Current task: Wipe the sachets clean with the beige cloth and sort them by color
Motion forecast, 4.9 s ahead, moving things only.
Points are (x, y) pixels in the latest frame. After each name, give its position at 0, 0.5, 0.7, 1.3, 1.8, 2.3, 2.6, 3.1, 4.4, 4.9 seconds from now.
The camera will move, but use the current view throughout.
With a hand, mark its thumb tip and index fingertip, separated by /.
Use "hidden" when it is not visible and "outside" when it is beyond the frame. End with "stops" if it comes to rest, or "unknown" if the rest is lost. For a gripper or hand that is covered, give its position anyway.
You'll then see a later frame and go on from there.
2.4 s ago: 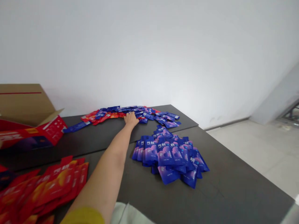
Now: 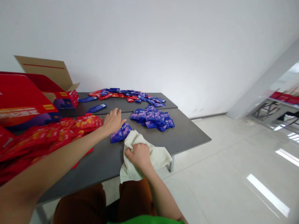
beige cloth: (143, 157) (144, 153) (139, 142) (137, 140) (124, 144) (127, 148) (124, 144) (127, 149) (131, 154) (126, 145)
blue-purple sachet: (118, 135) (117, 131) (115, 137) (110, 145) (109, 157) (109, 156) (109, 155) hidden hidden hidden
blue-purple sachet: (126, 128) (119, 124) stops
left hand: (125, 120)/(120, 110) (122, 136)/(115, 127) (118, 143)/(113, 133) (114, 155)/(105, 147) (114, 156)/(107, 147) (113, 156)/(105, 150) (114, 155)/(107, 149) (112, 156)/(105, 147) (116, 155)/(107, 150) (111, 155)/(106, 146)
right hand: (130, 149)/(133, 151) (127, 146)/(132, 147) (121, 135)/(127, 134) (117, 137)/(124, 137) (104, 143)/(105, 136) (106, 150)/(105, 141) (105, 143)/(106, 139) (108, 147)/(108, 139) (113, 150)/(117, 141) (102, 142)/(104, 136)

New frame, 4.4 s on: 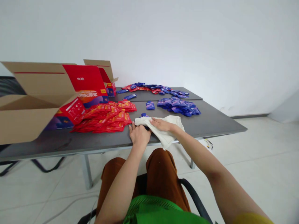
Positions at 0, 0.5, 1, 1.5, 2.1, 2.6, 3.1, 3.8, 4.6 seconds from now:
beige cloth: (162, 129) (156, 124) (162, 129) (156, 123) (156, 123) (164, 123) (160, 126) (154, 129) (156, 127)
left hand: (150, 128)/(143, 124) (147, 127)/(142, 121) (145, 127)/(143, 125) (146, 128)/(143, 126) (144, 126)/(141, 124) (151, 124)/(143, 127) (138, 120)/(139, 119) (141, 122)/(142, 123) (141, 122)/(142, 123)
right hand: (150, 121)/(149, 119) (139, 118)/(139, 115) (147, 126)/(145, 122) (142, 123)/(141, 118) (141, 117)/(144, 120) (159, 109)/(161, 119) unknown

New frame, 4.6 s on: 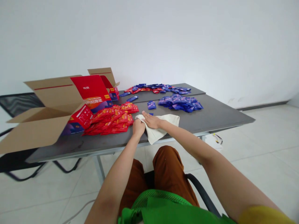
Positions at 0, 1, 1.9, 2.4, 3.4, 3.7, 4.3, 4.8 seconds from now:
beige cloth: (157, 126) (158, 122) (158, 124) (159, 130) (160, 128) (159, 125) (163, 124) (170, 124)
blue-purple sachet: hidden hidden hidden hidden hidden hidden (145, 125) (144, 118)
left hand: (143, 122)/(144, 123) (142, 121)/(145, 123) (142, 121)/(144, 123) (141, 122)/(144, 123) (144, 122)/(145, 123) (144, 125)/(146, 124) (141, 121)/(144, 118) (140, 121)/(138, 118)
right hand: (141, 121)/(142, 115) (144, 117)/(144, 113) (143, 118)/(142, 116) (145, 130)/(145, 118) (146, 130)/(141, 118) (145, 126)/(143, 115) (153, 119)/(154, 113) (156, 122)/(162, 119)

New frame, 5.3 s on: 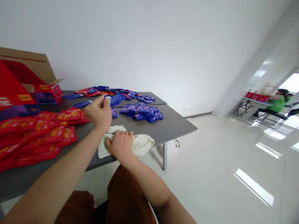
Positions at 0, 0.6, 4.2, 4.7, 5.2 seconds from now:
beige cloth: (126, 142) (131, 145) (119, 136) (123, 129) (124, 132)
blue-purple sachet: (114, 118) (131, 106) hidden hidden hidden
blue-purple sachet: (114, 113) (114, 113) (100, 131) (100, 138) (95, 129)
right hand: (106, 139)/(117, 137) (107, 144)/(116, 140) (95, 139)/(101, 140) (100, 126)/(107, 129) (112, 122)/(111, 126)

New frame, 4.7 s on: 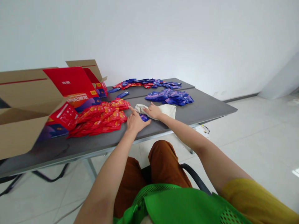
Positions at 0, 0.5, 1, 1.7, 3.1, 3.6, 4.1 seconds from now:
beige cloth: (158, 112) (161, 113) (147, 114) (151, 115) (152, 119) (157, 122) (158, 125)
blue-purple sachet: (144, 118) (140, 111) (134, 118) (137, 119) (138, 122) (113, 114) (152, 86)
left hand: (149, 120)/(131, 106) (136, 110)/(135, 111) (132, 110)/(137, 112) (139, 115)/(140, 113) (138, 122)/(140, 117) (115, 117)/(109, 107) (152, 88)/(150, 88)
right hand: (141, 109)/(145, 113) (152, 104)/(149, 109) (132, 106)/(132, 101) (134, 112)/(136, 108) (142, 112)/(142, 110) (145, 132)/(144, 118) (144, 128)/(148, 116)

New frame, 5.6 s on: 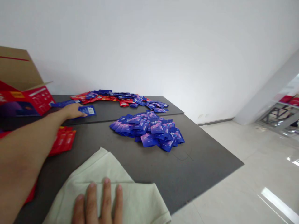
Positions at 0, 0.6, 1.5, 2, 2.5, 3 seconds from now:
beige cloth: (107, 193) (121, 203) (137, 195) (115, 182) outside outside
blue-purple sachet: (86, 111) (80, 139) (90, 186) (93, 174) (96, 165) (95, 165)
left hand: (88, 111)/(79, 108) (73, 138)/(70, 143) (80, 218)/(91, 171) (81, 214)/(94, 175) (76, 205)/(92, 174) (78, 205)/(90, 171)
right hand: (71, 214)/(76, 198) (71, 219)/(109, 173) (107, 182)/(117, 174) (68, 189)/(90, 162) outside/(74, 188) outside/(69, 192)

